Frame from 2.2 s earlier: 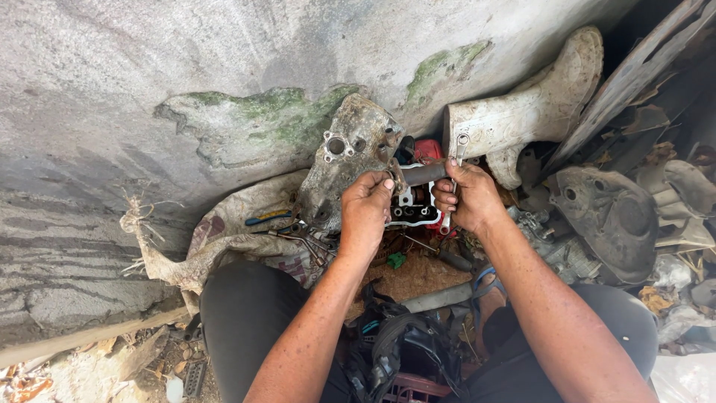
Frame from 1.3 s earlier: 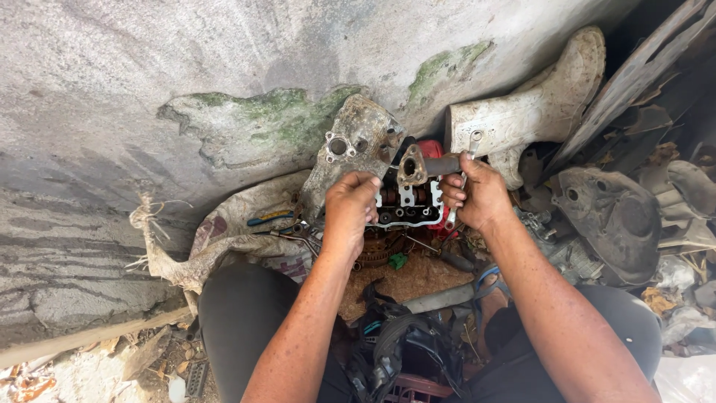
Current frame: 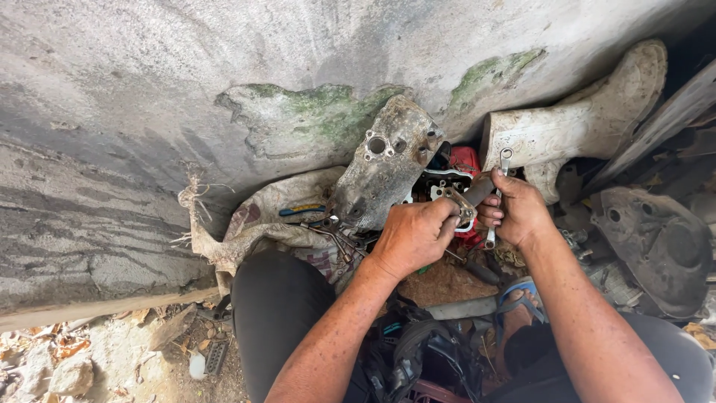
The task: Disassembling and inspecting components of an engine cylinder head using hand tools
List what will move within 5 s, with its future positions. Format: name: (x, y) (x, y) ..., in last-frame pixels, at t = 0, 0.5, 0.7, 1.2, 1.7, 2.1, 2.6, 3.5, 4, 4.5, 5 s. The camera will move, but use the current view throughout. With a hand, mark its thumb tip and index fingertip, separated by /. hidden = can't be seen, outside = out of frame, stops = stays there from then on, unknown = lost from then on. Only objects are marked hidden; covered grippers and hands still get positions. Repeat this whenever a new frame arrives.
rusty flanged metal pipe: (474, 195) (469, 187) (468, 186) (474, 186) (458, 176) (464, 176) (402, 142) (396, 123) (364, 116) (416, 130) (391, 135)
silver ring wrench: (498, 198) (496, 194) (494, 194) (498, 194) (511, 179) (525, 167) (418, 139) (390, 121) (381, 80) (464, 128) (434, 109)
dirty gray valve cover: (386, 162) (386, 162) (386, 162) (400, 155) (389, 158) (384, 167) (384, 167) (380, 184) (384, 183) (383, 181) (383, 174)
left hand: (455, 220)/(455, 212) (441, 207)/(444, 204) (436, 200)/(440, 198) (379, 168)/(378, 168) (377, 190)/(382, 186) (395, 198)/(402, 193) (326, 170)/(329, 164) (371, 171)/(364, 151) (365, 166)/(361, 146) (370, 162)/(366, 148) (364, 168)/(360, 156)
right hand: (495, 168)/(488, 188) (495, 165)/(484, 183) (494, 166)/(480, 185) (503, 162)/(488, 184) (501, 161)/(494, 165) (502, 168)/(500, 161) (410, 155)/(426, 130) (379, 132)/(407, 118) (356, 99)/(387, 90) (442, 92)/(450, 119) (405, 117)/(417, 115)

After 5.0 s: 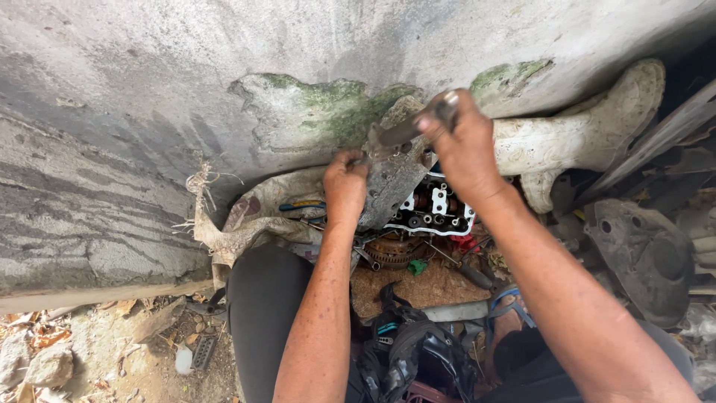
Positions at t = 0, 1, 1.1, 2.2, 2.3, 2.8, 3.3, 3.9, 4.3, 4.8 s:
rusty flanged metal pipe: (403, 132) (417, 106) (423, 114) (388, 152) (391, 150) (406, 149) (433, 170) (411, 165) (401, 156) (470, 160)
silver ring wrench: (447, 109) (476, 71) (472, 84) (396, 151) (397, 147) (445, 109) (438, 108) (452, 110) (461, 110) (502, 151)
dirty gray valve cover: (392, 170) (395, 172) (393, 172) (374, 183) (375, 185) (398, 173) (403, 175) (400, 169) (405, 165) (428, 179)
left hand: (369, 165)/(366, 152) (359, 151)/(365, 140) (356, 147)/(359, 135) (371, 129)/(375, 128) (379, 131)/(379, 129) (390, 133)/(391, 127) (404, 156)/(405, 138) (387, 150)/(390, 136) (387, 138)/(390, 129) (447, 141)/(450, 137)
right hand: (418, 115)/(430, 114) (430, 96)/(447, 91) (430, 106)/(448, 99) (388, 158)/(406, 137) (387, 164)/(404, 139) (418, 123)/(438, 98) (415, 132)/(433, 107) (440, 108)/(437, 123) (431, 139)/(445, 133) (474, 157)/(479, 171)

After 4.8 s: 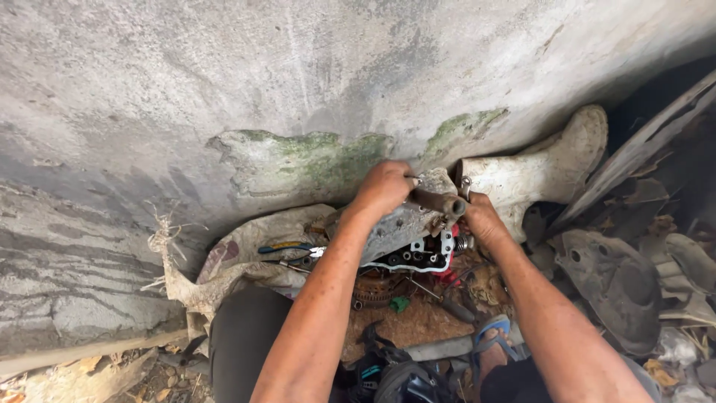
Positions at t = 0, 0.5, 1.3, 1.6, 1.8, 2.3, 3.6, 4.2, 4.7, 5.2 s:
rusty flanged metal pipe: (436, 201) (390, 204) (382, 214) (408, 196) (410, 185) (422, 204) (419, 194) (419, 201) (421, 197) (426, 195)
silver ring wrench: (467, 190) (460, 204) (458, 211) (473, 203) (461, 190) (457, 196) (476, 264) (438, 327) (451, 316) (451, 316)
dirty gray valve cover: (397, 222) (395, 240) (389, 246) (389, 228) (382, 206) (386, 203) (393, 210) (394, 215) (394, 212) (390, 216)
left hand: (413, 184)/(417, 180) (384, 206)/(386, 206) (332, 243)/(346, 273) (328, 218)/(331, 236) (322, 198)/(322, 215) (338, 194)/(314, 183) (404, 201)/(387, 188) (402, 205)/(387, 186) (406, 202)/(388, 185) (406, 201)/(390, 186)
right hand: (442, 196)/(447, 209) (426, 212)/(435, 218) (426, 218)/(437, 222) (445, 209)/(449, 214) (444, 199)/(448, 201) (444, 208)/(448, 206) (467, 255)/(479, 261) (438, 328)/(440, 333) (473, 286)/(475, 287) (441, 185)/(437, 175)

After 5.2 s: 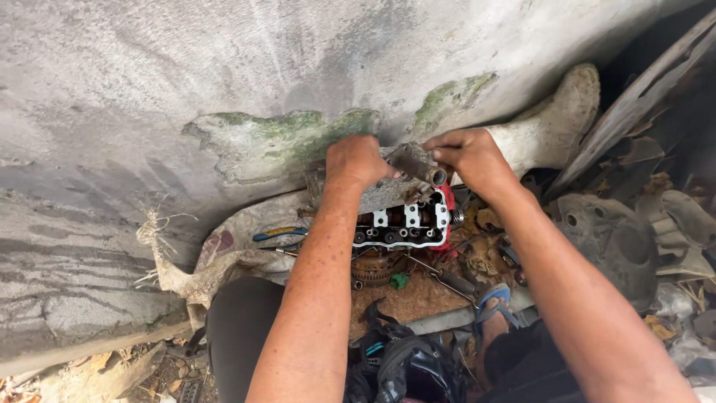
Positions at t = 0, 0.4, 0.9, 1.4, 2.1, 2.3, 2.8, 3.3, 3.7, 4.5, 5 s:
rusty flanged metal pipe: (418, 168) (419, 171) (408, 170) (401, 168) (411, 170) (416, 169) stops
right hand: (433, 157)/(428, 146) (406, 153)/(406, 144) (411, 140)/(413, 140) (405, 139)/(411, 143) (408, 145)/(416, 144) (410, 153)/(417, 156) (409, 148)/(415, 151) (401, 147)/(412, 145) (401, 155)/(413, 154) (399, 148)/(411, 147) (405, 149)/(414, 152)

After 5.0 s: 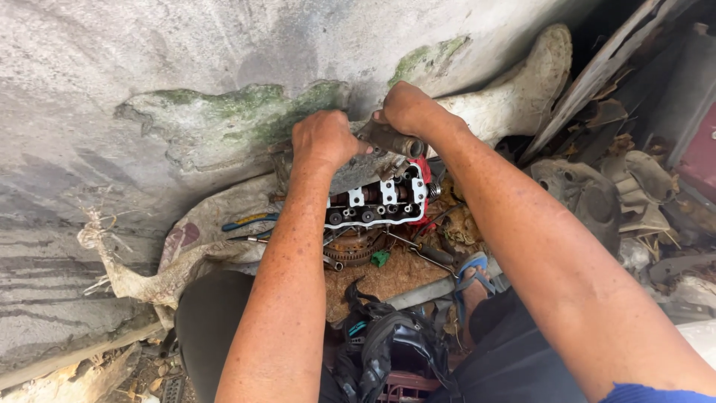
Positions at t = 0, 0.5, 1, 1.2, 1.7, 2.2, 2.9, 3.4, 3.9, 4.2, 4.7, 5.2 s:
dirty gray valve cover: (352, 170) (353, 169) (352, 171) (353, 170) (351, 172) (356, 169) (349, 167) (351, 166) (324, 171) (324, 171) (324, 171) (343, 163)
left hand: (369, 147)/(347, 138) (372, 150)/(347, 138) (371, 150)/(348, 141) (373, 149)/(349, 141) (369, 147)/(347, 138) (374, 149)/(346, 138) (358, 148)/(343, 145) (354, 131)/(347, 137) (333, 108)/(337, 112) (322, 94)/(331, 97) (337, 100)/(343, 105) (346, 131)/(342, 121)
right hand: (377, 121)/(387, 123) (380, 123)/(383, 134) (381, 123)/(386, 127) (377, 123)/(385, 123) (374, 124)/(380, 121) (377, 122)/(389, 123) (397, 157)/(403, 141) (361, 202)/(361, 185) (329, 153)/(323, 133) (322, 126)/(327, 102) (332, 152)/(332, 143) (382, 162)/(382, 156)

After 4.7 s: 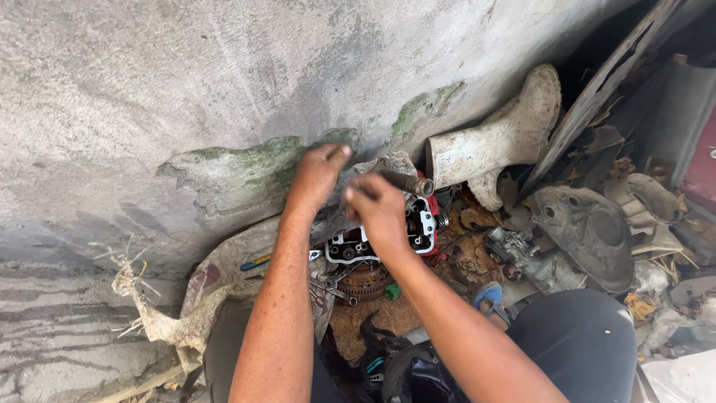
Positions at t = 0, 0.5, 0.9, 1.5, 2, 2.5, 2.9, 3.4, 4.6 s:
dirty gray valve cover: (336, 213) (355, 204) stops
left hand: (348, 148)/(353, 151) (356, 173)/(352, 165) (353, 172)/(352, 165) (353, 172)/(353, 166) (360, 174)/(356, 169) (369, 181)/(354, 173) stops
right hand: (345, 193)/(345, 185) (391, 199)/(390, 193) (385, 186)/(384, 189) (386, 186)/(385, 185) (387, 191)/(386, 196) (380, 186)/(386, 182) stops

